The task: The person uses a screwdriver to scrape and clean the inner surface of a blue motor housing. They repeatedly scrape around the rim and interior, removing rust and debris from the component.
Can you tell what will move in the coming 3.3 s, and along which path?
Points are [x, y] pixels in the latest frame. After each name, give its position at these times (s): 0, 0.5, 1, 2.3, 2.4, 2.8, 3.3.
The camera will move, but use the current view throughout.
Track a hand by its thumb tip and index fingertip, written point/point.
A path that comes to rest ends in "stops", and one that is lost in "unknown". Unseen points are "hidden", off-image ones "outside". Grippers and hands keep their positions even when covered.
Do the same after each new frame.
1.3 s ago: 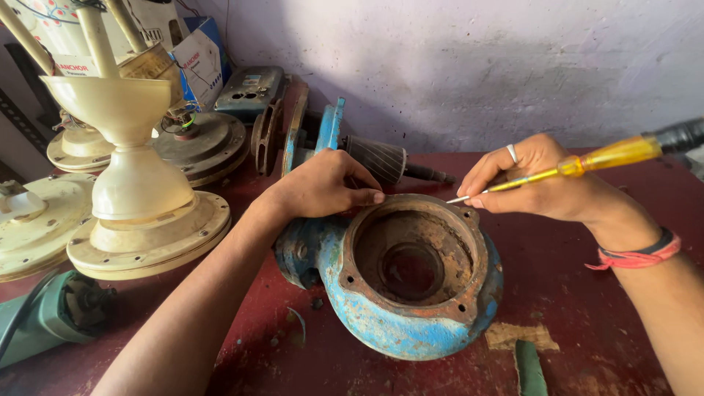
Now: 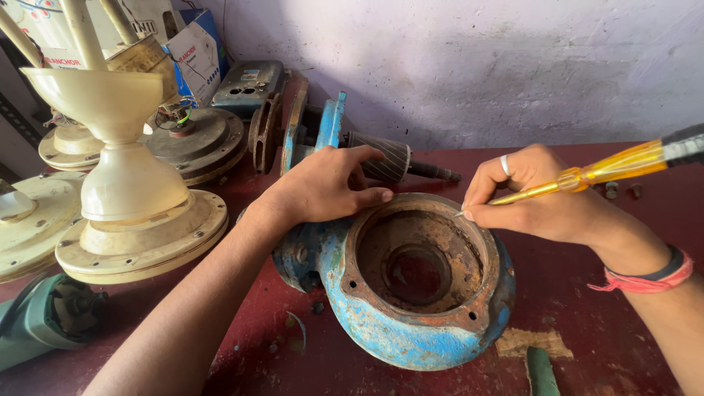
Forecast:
yellow-handled screwdriver: [588, 176] [590, 180] [594, 173] [570, 185] [559, 177] [558, 160] [565, 144]
right hand: [475, 215]/[482, 215] [473, 200]/[477, 199] [473, 201]/[482, 203] [447, 200]/[449, 199] [443, 194]/[446, 197] [440, 194]/[446, 195] [449, 190]/[457, 192]

